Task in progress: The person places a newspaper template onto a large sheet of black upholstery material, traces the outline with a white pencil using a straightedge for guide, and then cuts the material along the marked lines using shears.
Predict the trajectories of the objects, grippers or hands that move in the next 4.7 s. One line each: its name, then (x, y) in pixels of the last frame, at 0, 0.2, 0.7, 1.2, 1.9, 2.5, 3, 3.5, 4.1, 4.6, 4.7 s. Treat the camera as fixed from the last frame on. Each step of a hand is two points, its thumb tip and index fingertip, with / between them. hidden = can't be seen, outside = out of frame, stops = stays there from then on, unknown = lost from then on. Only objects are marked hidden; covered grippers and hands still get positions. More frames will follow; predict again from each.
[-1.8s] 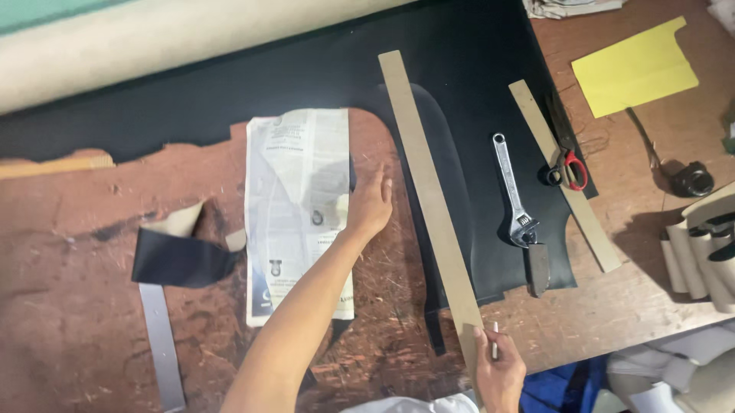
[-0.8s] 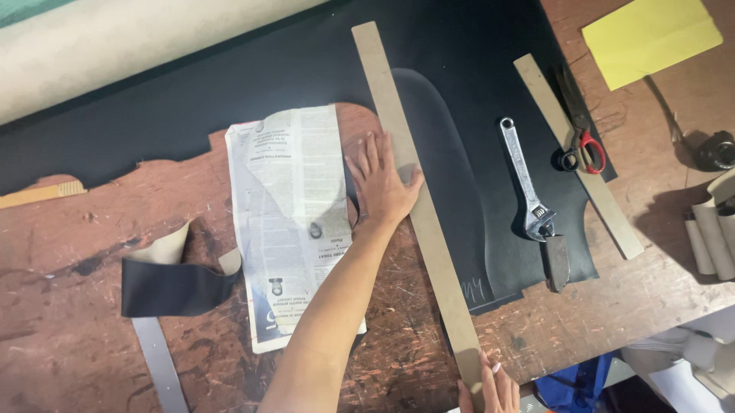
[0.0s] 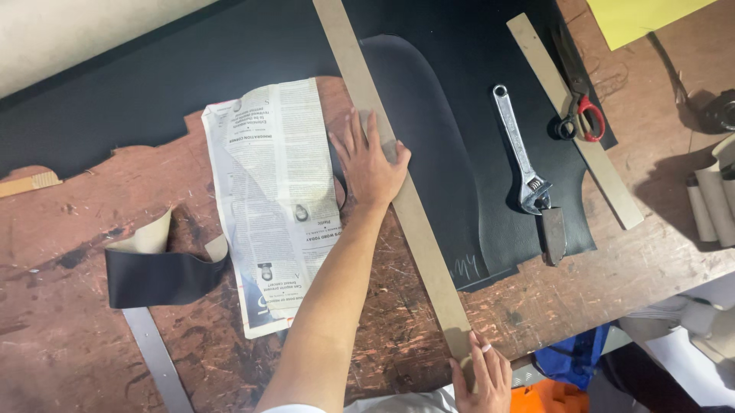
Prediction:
long cardboard straightedge: (400, 184) (398, 185) (399, 187) (397, 187) (397, 185) (397, 185) (397, 187) (398, 188) (396, 184) (402, 202) (403, 200)
short white pencil: (485, 349) (486, 350) (486, 349) (486, 351) (487, 349) (485, 348) (485, 348) (485, 348) (485, 345) (511, 324) (516, 292)
right hand: (456, 362)/(475, 335) (456, 363)/(475, 336) (456, 363)/(475, 337) (456, 363)/(474, 335) (457, 361)/(474, 335) (456, 362)/(474, 335) (457, 361)/(474, 335) (456, 361)/(473, 335) (456, 361)/(474, 333) (483, 339)/(492, 313) (501, 306)/(499, 283)

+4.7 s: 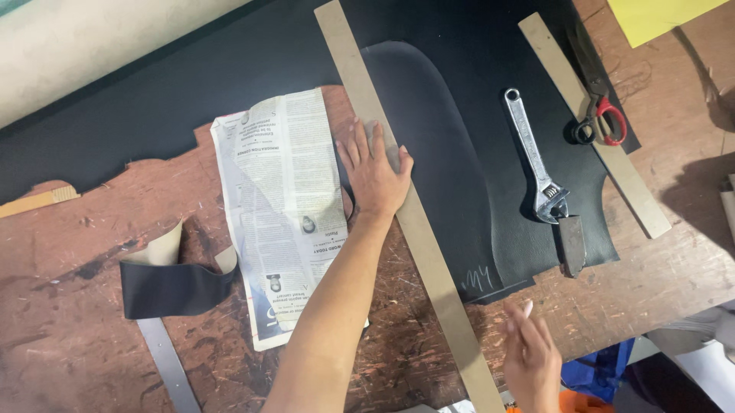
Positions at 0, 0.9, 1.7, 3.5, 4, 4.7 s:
long cardboard straightedge: (410, 212) (410, 180) (416, 184) (487, 214) (691, 175) (679, 164)
short white pencil: (527, 310) (406, 115) (431, 182) hidden hidden hidden
curved black upholstery panel: (448, 166) (448, 166) (448, 166) (448, 166) (448, 166) (424, 185)
left hand: (402, 151)/(376, 124) (400, 167)/(380, 86) (398, 141)/(381, 95) (449, 316)/(442, 291) (480, 336)/(480, 325) (481, 328)/(479, 317)
right hand: (511, 324)/(510, 299) (407, 119)/(403, 101) (438, 191)/(439, 194) (619, 392)/(611, 389) outside outside

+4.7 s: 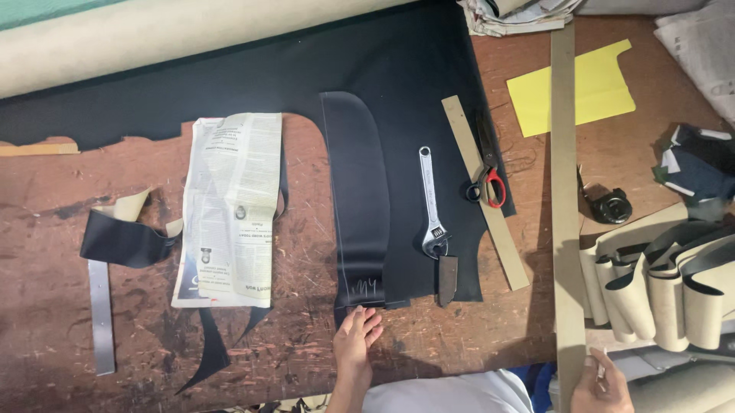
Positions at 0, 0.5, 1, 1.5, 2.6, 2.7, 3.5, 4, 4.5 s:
long cardboard straightedge: (566, 224) (468, 248) stops
red-handled shears: (487, 168) (487, 168) (482, 170) (472, 182) (423, 302) (424, 303) (425, 305) (415, 309) (415, 317)
curved black upholstery panel: (359, 197) (361, 203) (361, 198) (359, 179) (356, 195) (355, 196) (353, 203) (351, 203) (348, 199)
left hand: (359, 310)/(366, 306) (369, 302)/(377, 309) (369, 306)/(373, 307) (366, 301)/(374, 305) (365, 313)/(373, 314) (365, 314)/(373, 314) (366, 317)/(374, 317) (368, 319)/(377, 321) (377, 330)/(380, 340)
right hand: (591, 363)/(592, 356) (536, 250)/(533, 242) (469, 191)/(479, 169) (473, 231)/(464, 207) (440, 329)/(435, 311) (439, 330)/(434, 312) (439, 331)/(435, 313) (431, 333)/(426, 319) (432, 341)/(428, 326)

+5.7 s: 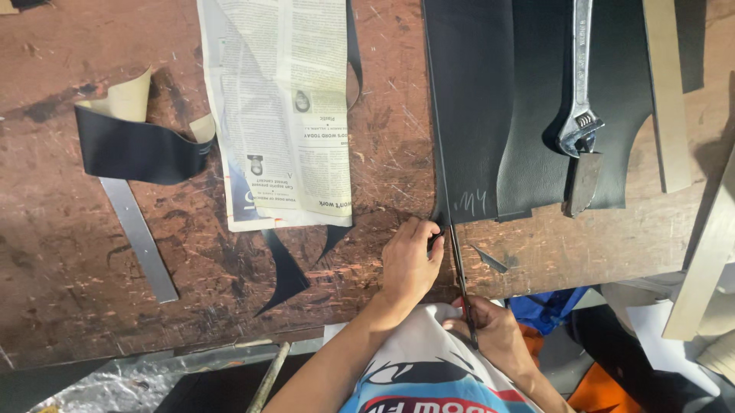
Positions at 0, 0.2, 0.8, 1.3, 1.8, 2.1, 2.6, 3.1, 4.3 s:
red-handled shears: (459, 275) (457, 275) (454, 265) (452, 253) (451, 236) (452, 231) (449, 224) (450, 209) (451, 184)
left hand: (441, 238)/(433, 231) (439, 238)/(432, 232) (437, 240)/(433, 234) (436, 242)/(434, 235) (435, 245)/(433, 236) (434, 250)/(433, 235) (434, 250)/(432, 234) (432, 256)/(435, 239) (438, 251)/(443, 224)
right hand: (447, 323)/(451, 308) (443, 323)/(449, 311) (440, 312)/(447, 300) (439, 301)/(445, 288) (437, 282)/(441, 272) (436, 271)/(440, 261) (433, 264)/(439, 257) (433, 251)/(439, 248) (436, 228)/(441, 229)

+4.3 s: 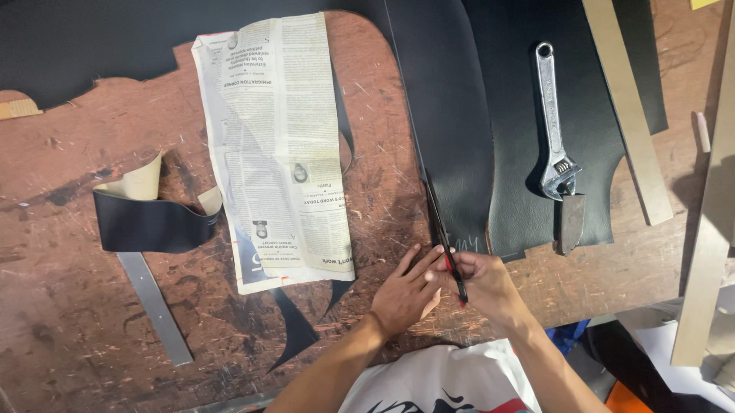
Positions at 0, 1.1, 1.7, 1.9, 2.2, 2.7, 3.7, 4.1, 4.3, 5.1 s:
red-handled shears: (442, 233) (432, 203) (428, 188) (428, 184) (426, 178) (422, 166) (415, 137) (412, 128) (413, 122) (403, 99)
left hand: (438, 294)/(440, 268) (437, 295)/(440, 275) (439, 298)/(438, 282) (438, 298)/(436, 284) (438, 300)/(435, 286) (438, 302)/(435, 287) stops
right hand: (433, 276)/(438, 275) (420, 242)/(427, 240) (415, 228)/(422, 226) (414, 220)/(421, 218) (410, 217)/(419, 215) (406, 201)/(417, 202) (398, 173)/(407, 174) (395, 160)/(405, 162) (397, 155)/(406, 156) (386, 130)/(396, 133)

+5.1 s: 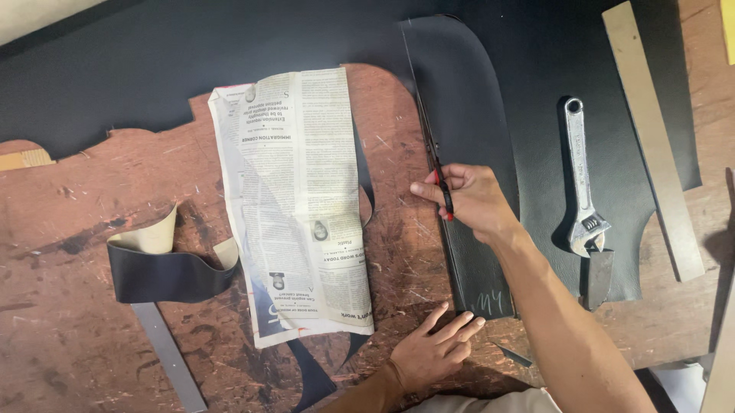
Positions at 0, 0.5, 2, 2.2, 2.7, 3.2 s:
red-handled shears: (434, 155) (431, 132) (426, 108) (451, 178) (647, 270) (709, 194)
left hand: (461, 357)/(460, 346) (461, 356)/(458, 345) (456, 352)/(457, 338) (455, 348)/(454, 332) (450, 342)/(450, 334) (489, 312)/(487, 310)
right hand: (415, 187)/(425, 188) (411, 165)/(422, 167) (403, 142)/(416, 141) (440, 222)/(449, 208) (608, 300)/(629, 280) (671, 229)/outside

